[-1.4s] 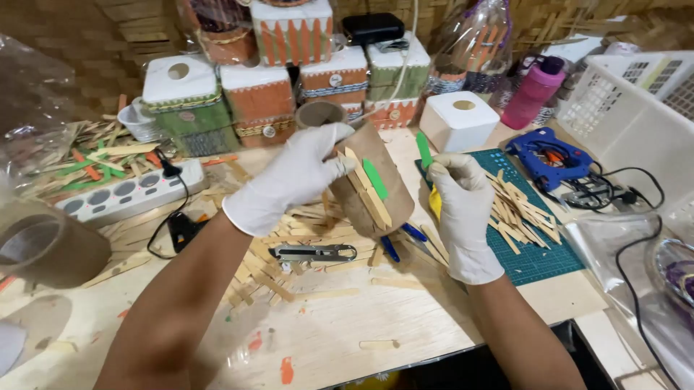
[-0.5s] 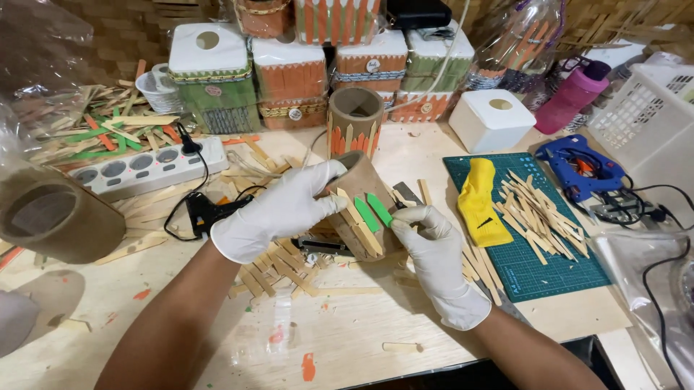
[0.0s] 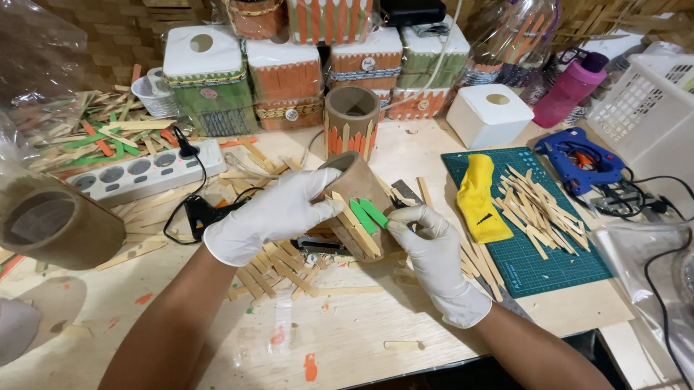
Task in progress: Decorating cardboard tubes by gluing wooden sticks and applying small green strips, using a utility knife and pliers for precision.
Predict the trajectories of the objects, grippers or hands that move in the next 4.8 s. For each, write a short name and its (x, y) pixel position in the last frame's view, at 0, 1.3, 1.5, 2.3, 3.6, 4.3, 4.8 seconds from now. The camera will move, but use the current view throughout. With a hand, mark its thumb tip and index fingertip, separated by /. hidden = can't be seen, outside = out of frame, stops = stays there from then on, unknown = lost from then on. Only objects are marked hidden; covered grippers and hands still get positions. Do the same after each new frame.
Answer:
left hand: (347, 207)/(348, 194) (340, 223)/(352, 209) (347, 226)/(358, 212) (351, 229)/(360, 219) (367, 227)/(368, 205) (369, 222)/(365, 203) (371, 211)/(363, 193)
right hand: (384, 224)/(388, 220) (387, 218)/(392, 212) (390, 219)/(393, 213) (388, 223)/(393, 215) (390, 228)/(393, 225) (389, 234)/(391, 235) (386, 231)/(389, 234)

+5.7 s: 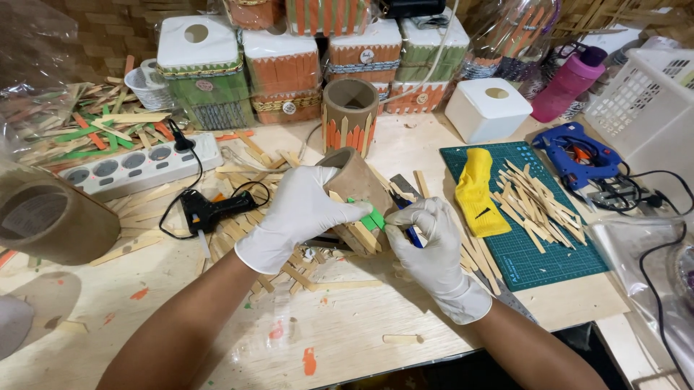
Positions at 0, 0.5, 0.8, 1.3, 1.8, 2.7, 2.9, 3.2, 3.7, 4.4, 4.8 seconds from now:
cardboard tube with green and plain sticks: (357, 198) (358, 200) (360, 199) (359, 202) (361, 201) (373, 210) (377, 210) (381, 211) (432, 126) (412, 129) (416, 124)
short pointed green strip: (376, 218) (374, 219) (373, 212) (371, 215) (377, 220) (384, 235) (385, 235) (390, 232) (427, 144) (411, 140) (407, 147)
left hand: (368, 206)/(364, 185) (367, 207)/(363, 187) (369, 232)/(367, 198) (367, 218)/(360, 198) (364, 220)/(363, 200) (375, 238)/(370, 217) (384, 251)/(381, 220) (395, 208)/(391, 198) (446, 126)/(441, 103) (449, 130)/(416, 119) (412, 136)/(409, 125)
right hand: (383, 224)/(389, 223) (384, 221)/(381, 219) (382, 221)/(379, 213) (376, 217)/(381, 234) (384, 225)/(385, 210) (392, 233)/(409, 227) (386, 238)/(405, 229) (430, 187)/(439, 194) (501, 154)/(499, 157) (503, 157)/(501, 155) (495, 158)/(492, 153)

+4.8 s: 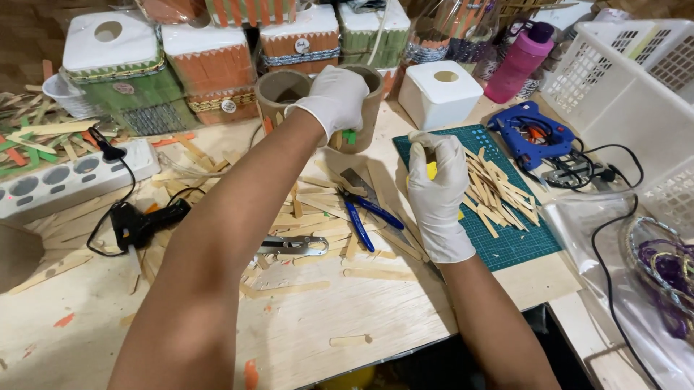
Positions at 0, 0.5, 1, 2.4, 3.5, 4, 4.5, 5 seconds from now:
left hand: (352, 125)/(348, 114) (380, 121)/(357, 109) (372, 103)/(353, 101) outside/(295, 351) (259, 348)/(280, 328) (134, 270)/(130, 262) outside (56, 205)/(131, 237)
right hand: (422, 144)/(416, 138) (421, 144)/(417, 139) (421, 144)/(416, 140) (392, 165)/(385, 161) (388, 165)/(386, 165) (329, 184)/(319, 180) (243, 273)/(224, 257) (239, 261)/(222, 253)

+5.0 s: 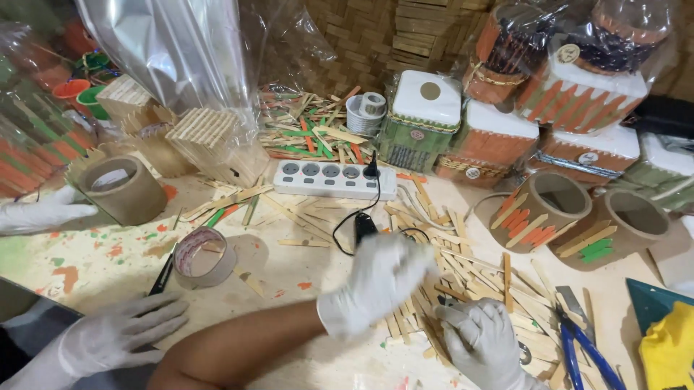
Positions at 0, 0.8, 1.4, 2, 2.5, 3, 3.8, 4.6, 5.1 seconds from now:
long green wooden stick: hidden hidden hidden hidden (477, 278) (477, 309) (464, 289) (470, 281) (463, 290)
blue-handled cutting pliers: (576, 340) (576, 340) (576, 340) (576, 340) (576, 340) (576, 340) (570, 331) (505, 290) (498, 304)
left hand: (428, 243)/(433, 279) (302, 145)/(300, 134) (287, 123)/(287, 123) (271, 107)/(268, 100) (458, 288)/(461, 266) (489, 309)/(489, 321) (469, 300)/(477, 312) (471, 286)/(471, 284) (465, 295)/(472, 285)
right hand: (450, 322)/(444, 309) (451, 323)/(439, 306) (450, 322)/(441, 307) (448, 324)/(444, 315) (501, 304)/(493, 284) (491, 296)/(495, 290) (553, 360)/(600, 350) (505, 302)/(503, 281) (508, 319)/(501, 303)

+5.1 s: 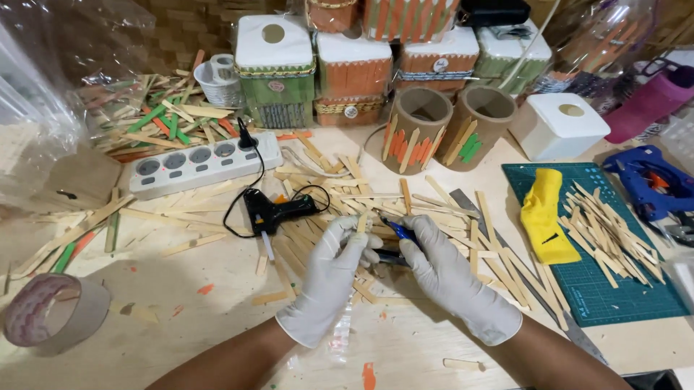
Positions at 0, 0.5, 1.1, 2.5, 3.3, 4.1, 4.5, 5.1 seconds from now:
long green wooden stick: (360, 231) (367, 236) (370, 237) (372, 240) (374, 243) (410, 274) (398, 268) (377, 255)
blue-handled cutting pliers: (400, 231) (400, 239) (399, 241) (399, 238) (413, 231) (419, 232) (415, 241) (411, 239)
left hand: (362, 235)/(368, 222) (370, 240)/(377, 225) (374, 243)/(379, 230) (375, 246)/(377, 230) (378, 250)/(384, 239) (422, 295)/(415, 296) (400, 266)/(390, 244) (382, 255)/(381, 239)
right hand: (405, 241)/(398, 229) (402, 247)/(395, 230) (400, 248)/(398, 243) (404, 246)/(396, 237) (417, 242)/(413, 249) (403, 257)/(400, 251) (398, 256)/(397, 249) (411, 248)/(401, 233)

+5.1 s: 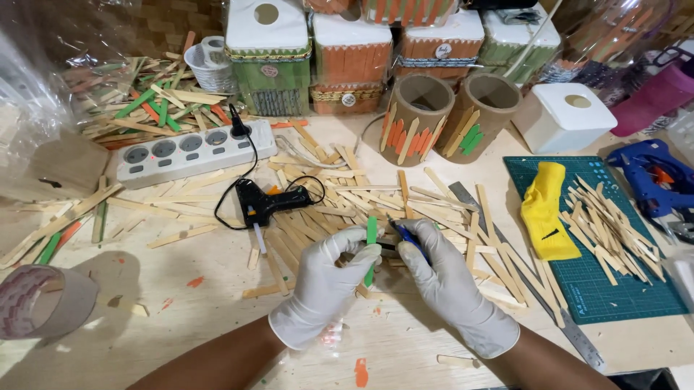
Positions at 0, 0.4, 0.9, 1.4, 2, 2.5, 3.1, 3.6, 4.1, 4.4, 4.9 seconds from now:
long green wooden stick: (370, 251) (369, 254) (370, 254) (370, 254) (371, 257) (374, 262) (372, 259) (376, 260) (373, 264) (374, 268) (383, 277)
blue-handled cutting pliers: (406, 235) (399, 239) (400, 240) (400, 240) (400, 240) (406, 249) (399, 240) (402, 243) (400, 241) (419, 231) (421, 234)
left hand: (375, 252)/(374, 235) (374, 251)/(376, 236) (374, 253)/(375, 238) (375, 254)/(378, 236) (376, 258)/(375, 236) (377, 262)/(380, 242) (376, 257)/(379, 237) (378, 259)/(387, 245) (377, 264)/(384, 248) (378, 270)/(385, 257) (388, 262)/(393, 258)
right hand: (405, 245)/(395, 229) (401, 249)/(395, 240) (399, 251)/(392, 238) (399, 249)/(396, 241) (403, 249)/(395, 238) (402, 253)/(403, 254) (399, 248)/(396, 243) (401, 250)/(400, 244) (406, 244)/(400, 258) (394, 244)/(392, 234) (396, 247)/(392, 243)

